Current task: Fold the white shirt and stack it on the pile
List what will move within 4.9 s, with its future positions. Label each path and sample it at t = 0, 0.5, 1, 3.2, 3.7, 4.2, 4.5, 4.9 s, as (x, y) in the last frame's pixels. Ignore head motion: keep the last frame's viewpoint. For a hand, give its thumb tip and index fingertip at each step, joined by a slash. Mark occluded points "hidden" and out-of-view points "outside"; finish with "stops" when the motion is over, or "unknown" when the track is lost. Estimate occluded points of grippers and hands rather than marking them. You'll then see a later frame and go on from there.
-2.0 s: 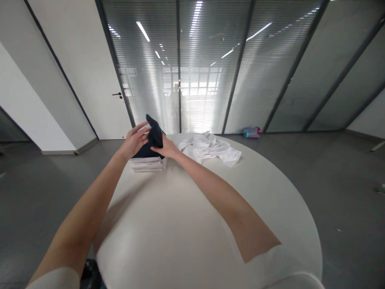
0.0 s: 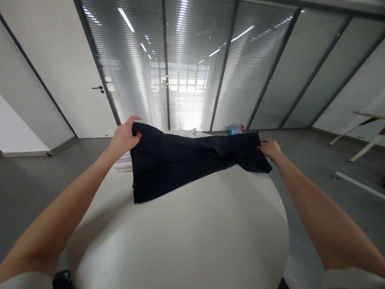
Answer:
dark navy garment: (192, 159) (187, 164) (191, 164) (239, 129) (205, 151) (186, 104) (191, 146) (192, 139)
white shirt: (124, 157) (124, 157) (124, 157) (124, 157) (124, 157) (124, 157) (124, 157) (129, 147)
left hand: (142, 133)/(142, 122) (167, 156)/(174, 149) (181, 142)/(180, 144) (176, 136)/(173, 133) unknown

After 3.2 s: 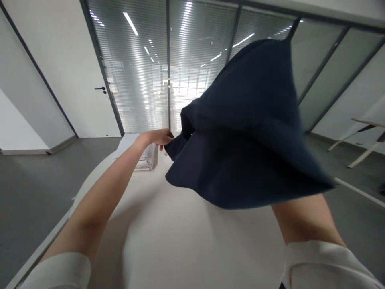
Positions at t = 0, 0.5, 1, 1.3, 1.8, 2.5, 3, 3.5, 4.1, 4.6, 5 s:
dark navy garment: (241, 132) (207, 153) (189, 106) (193, 147) (195, 141) (181, 134) stops
white shirt: (132, 145) (132, 145) (132, 145) (132, 145) (134, 147) (147, 124) (191, 144) (197, 156) (200, 158) (203, 157) (197, 154)

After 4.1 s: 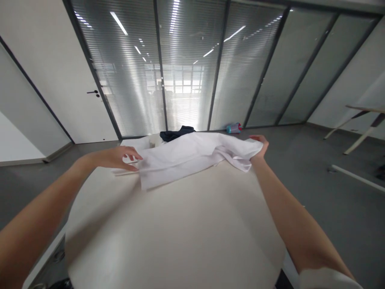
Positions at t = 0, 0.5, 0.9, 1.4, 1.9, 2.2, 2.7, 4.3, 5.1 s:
white shirt: (192, 156) (198, 154) (191, 152) (192, 157) (197, 159) (197, 157) (200, 147) (205, 144) (196, 151)
left hand: (139, 162)/(144, 160) (187, 160)/(190, 154) (176, 123)/(178, 121) (186, 148)/(188, 149) (188, 153)/(189, 146) (190, 159)/(191, 153) (194, 148)/(188, 127) (200, 111)/(201, 114) (187, 136)/(186, 129)

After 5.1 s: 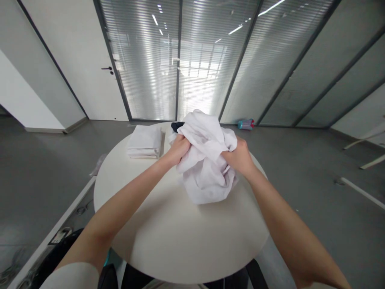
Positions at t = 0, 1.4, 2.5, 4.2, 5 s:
white shirt: (206, 157) (219, 174) (242, 93) (197, 135) (197, 135)
white shirt: (145, 139) (145, 139) (145, 139) (159, 121) (182, 188)
left hand: (198, 135)/(198, 128) (197, 167)/(180, 145) (176, 154)/(177, 157) (147, 153)/(148, 142) (124, 191)/(127, 181)
right hand: (219, 148)/(218, 146) (226, 172)/(227, 170) (213, 111)/(216, 102) unknown

